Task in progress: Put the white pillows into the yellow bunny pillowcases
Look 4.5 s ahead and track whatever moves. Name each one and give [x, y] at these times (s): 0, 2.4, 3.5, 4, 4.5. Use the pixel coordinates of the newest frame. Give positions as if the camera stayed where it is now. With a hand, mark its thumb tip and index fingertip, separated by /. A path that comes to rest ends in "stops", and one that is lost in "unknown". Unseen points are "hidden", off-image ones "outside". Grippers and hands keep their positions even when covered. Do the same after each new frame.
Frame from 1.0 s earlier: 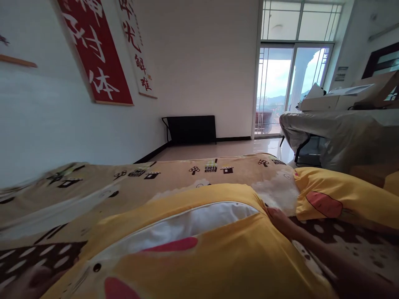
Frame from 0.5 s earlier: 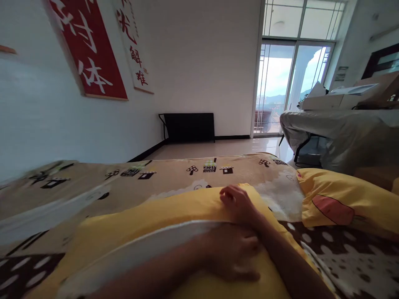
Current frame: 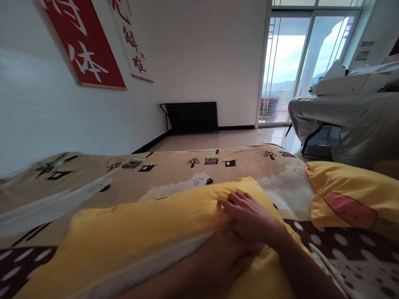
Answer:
white pillow: [165, 262] hidden hidden [229, 240] [229, 252]
right hand: [234, 218]/[220, 208] [263, 188]/[254, 183] [264, 188]/[254, 180] [262, 188]/[254, 181] [265, 190]/[253, 174]

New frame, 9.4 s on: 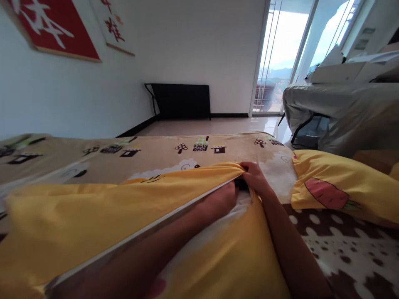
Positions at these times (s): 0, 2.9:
yellow bunny pillowcase: [156, 224] [106, 215]
white pillow: [199, 239] outside
left hand: [240, 187]/[241, 179] outside/[19, 80]
right hand: [240, 175]/[234, 174] [282, 92]/[281, 105]

